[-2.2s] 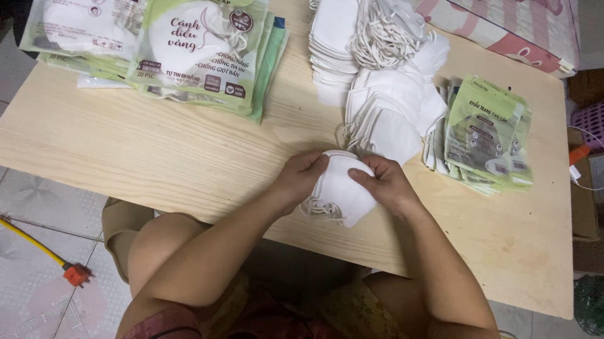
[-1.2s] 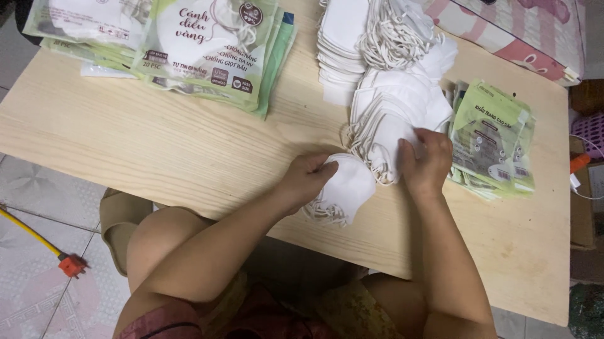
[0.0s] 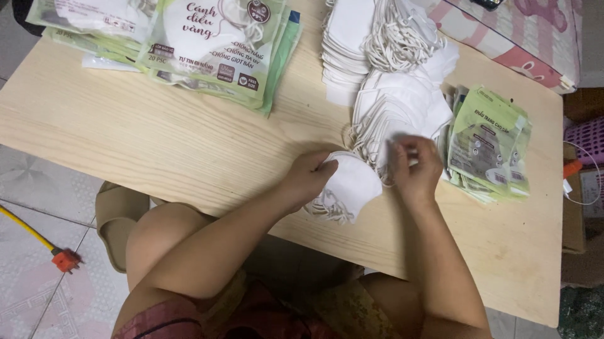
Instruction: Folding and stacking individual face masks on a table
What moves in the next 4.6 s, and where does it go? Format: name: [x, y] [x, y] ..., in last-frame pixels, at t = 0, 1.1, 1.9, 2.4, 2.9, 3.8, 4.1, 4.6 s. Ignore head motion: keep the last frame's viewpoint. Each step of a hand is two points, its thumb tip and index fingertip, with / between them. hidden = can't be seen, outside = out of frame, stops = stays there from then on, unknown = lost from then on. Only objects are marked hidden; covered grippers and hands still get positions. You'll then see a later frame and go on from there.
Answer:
stack of white face masks: [347, 186] [338, 193] [348, 191] [347, 190] [338, 188] [327, 194] [329, 194] [334, 193]
white face mask: [398, 137] [358, 187] hidden hidden hidden hidden hidden hidden
white face mask: hidden [401, 141] [399, 143] [397, 143] [395, 183] [365, 181] [362, 180] [389, 174]
right hand: [395, 144]/[399, 141] [363, 173]/[367, 171] [390, 153]/[424, 129] [414, 147]/[417, 144] [414, 166]/[424, 158] [386, 167]/[389, 161] [382, 168]/[387, 163] [415, 166]/[420, 159]

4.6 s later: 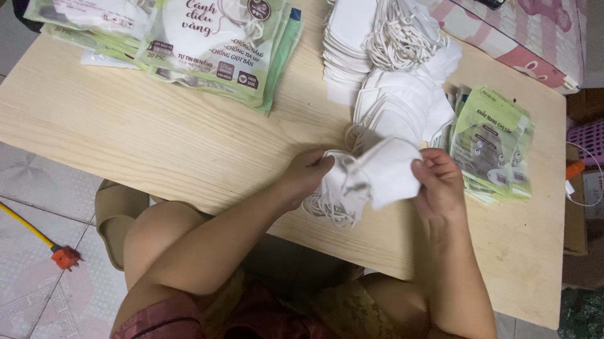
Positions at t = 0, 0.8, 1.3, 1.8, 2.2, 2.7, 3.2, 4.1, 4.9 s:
stack of white face masks: [334, 190] [331, 190] [341, 190] [351, 191] [351, 191] [351, 191] [339, 178] [334, 181] [340, 183]
white face mask: [389, 171] [359, 180] [354, 188] hidden hidden hidden hidden hidden hidden
white face mask: hidden hidden [394, 134] [394, 137] [395, 137] [397, 141] [393, 166] [369, 172] [365, 166]
left hand: [338, 158]/[342, 163] [342, 156]/[343, 161] [342, 155]/[343, 150] [337, 175]/[351, 177] [339, 175]/[353, 178] [335, 176]/[349, 177] [341, 158]/[344, 163] [337, 153]/[346, 153] [336, 140]/[345, 143]
right hand: [415, 163]/[421, 156] [377, 168]/[384, 164] [365, 172]/[369, 166] [392, 155]/[417, 136] [390, 152]/[422, 131] [420, 144]/[425, 143] [424, 152]/[433, 151] [401, 158]/[408, 157] [401, 145]/[412, 139]

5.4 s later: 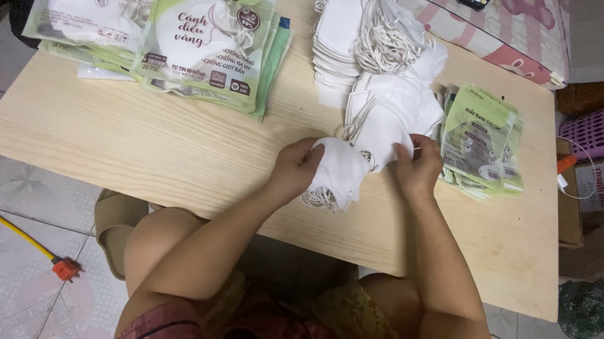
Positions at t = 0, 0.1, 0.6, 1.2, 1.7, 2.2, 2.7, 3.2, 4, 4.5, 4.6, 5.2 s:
stack of white face masks: [336, 173] [339, 172] [334, 172] [338, 182] [336, 183] [334, 177] [305, 136] [293, 122] [298, 127] [325, 160] [329, 164] [326, 176]
white face mask: [387, 137] [390, 137] [421, 161] [347, 180] hidden hidden hidden hidden hidden hidden hidden hidden
small bunch of white face masks: hidden hidden hidden hidden hidden hidden [340, 176] [329, 176] [331, 195] [382, 144] [383, 146] hidden
left hand: [320, 143]/[329, 147] [323, 145]/[328, 147] [313, 149]/[322, 143] [322, 150]/[330, 157] [321, 150]/[326, 159] [327, 144]/[335, 153] [286, 108]/[292, 103] [270, 96]/[281, 83] [273, 101]/[281, 92] [305, 132]/[309, 124] [310, 137]/[316, 131] [321, 155]/[328, 154]
right hand: [398, 147]/[410, 140] [404, 146]/[413, 139] [452, 165]/[460, 159] [370, 174]/[372, 162] [361, 175]/[366, 162] [398, 165]/[402, 161] [361, 169]/[368, 159] [335, 183]/[331, 144] [336, 193]/[335, 169] [388, 153]/[398, 131] [393, 156]/[402, 137] [389, 180]/[390, 173]

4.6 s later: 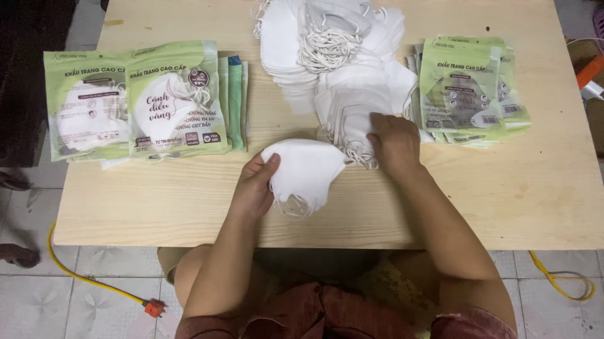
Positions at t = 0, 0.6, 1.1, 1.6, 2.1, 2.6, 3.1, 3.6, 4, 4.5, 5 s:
stack of white face masks: [302, 171] [309, 179] [323, 187] [323, 184] [322, 184] [311, 180] [321, 187] [322, 183] [322, 184] [321, 185] [313, 186]
white face mask: hidden [354, 174] [329, 185] hidden hidden hidden hidden hidden hidden hidden hidden
white face mask: hidden hidden [365, 131] [361, 128] [360, 129] [362, 158] [327, 180] hidden hidden hidden hidden
white face mask: hidden hidden hidden hidden hidden hidden [360, 127] [360, 127] [359, 129] [358, 130] [345, 167]
left hand: [277, 155]/[282, 147] [298, 164]/[305, 160] [310, 170]/[317, 171] [307, 166]/[314, 167] [307, 165]/[314, 167] [297, 163]/[305, 159] [296, 160]/[307, 160] [306, 168]/[310, 163] [307, 169]/[311, 164] [306, 170]/[311, 164] [302, 165]/[307, 162]
right hand: [371, 137]/[372, 117] [357, 169]/[357, 163] [328, 178]/[334, 176] [363, 140]/[381, 112] [363, 139]/[377, 113] [382, 137]/[388, 130] [340, 158]/[342, 150] [361, 136]/[379, 112] [362, 141]/[378, 116] [363, 141]/[379, 115] [354, 152]/[359, 141]

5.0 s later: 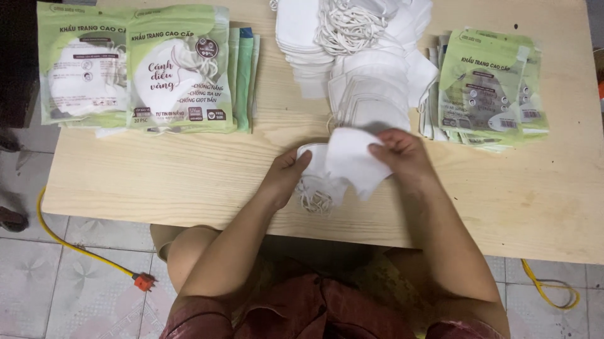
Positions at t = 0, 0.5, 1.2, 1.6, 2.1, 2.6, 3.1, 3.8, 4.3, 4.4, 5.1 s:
stack of white face masks: [318, 177] [328, 176] [328, 175] [328, 180] [329, 177] [328, 177] [329, 177] [326, 185] [322, 185] [328, 193] [337, 169]
white face mask: [357, 161] [335, 171] hidden hidden hidden hidden hidden hidden hidden hidden hidden
white face mask: hidden [372, 121] [381, 131] [336, 174] hidden hidden hidden hidden hidden hidden hidden
white face mask: hidden hidden hidden [381, 121] [375, 124] [372, 127] [379, 126] [350, 158] hidden hidden hidden
left hand: [309, 154]/[315, 151] [314, 160]/[316, 154] [314, 160]/[316, 152] [312, 152]/[318, 150] [317, 163]/[319, 153] [316, 162]/[319, 153] [316, 162]/[317, 151] [310, 150]/[316, 147] [310, 164]/[303, 137] [320, 166]/[323, 144] [299, 151]/[316, 145]
right hand: [367, 146]/[373, 135] [370, 131]/[382, 115] [391, 129]/[403, 124] [342, 166]/[347, 155] [376, 135]/[399, 108] [380, 137]/[399, 112] [398, 126]/[404, 121] [380, 143]/[373, 134] [348, 198]/[339, 167] [354, 195]/[345, 179] [339, 191]/[350, 160]

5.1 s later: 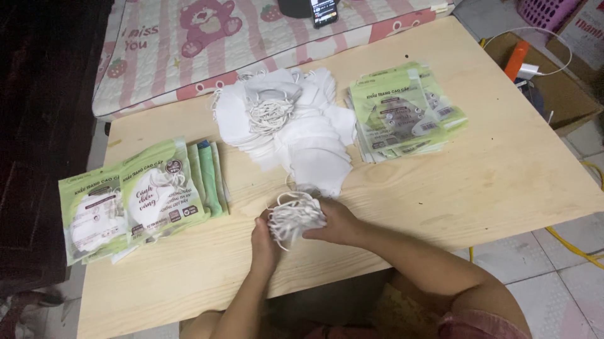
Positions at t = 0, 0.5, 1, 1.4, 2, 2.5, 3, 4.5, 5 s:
stack of white face masks: [296, 217] [303, 225] [303, 227] [296, 224] [289, 215] [280, 233] [280, 240] stops
left hand: [256, 214]/[275, 204] [272, 216]/[290, 216] [288, 213]/[301, 213] [286, 225]/[284, 214] [268, 215]/[262, 200] [254, 212]/[270, 214] [258, 207]/[276, 221] [264, 208]/[280, 222] [263, 204]/[280, 220]
right hand: [303, 234]/[305, 205] [303, 226]/[300, 209] [312, 212]/[300, 208] [319, 197]/[312, 186] [300, 213]/[303, 202] [277, 242]/[283, 230] [292, 242]/[290, 230] [286, 243]/[281, 228] [292, 235]/[283, 220]

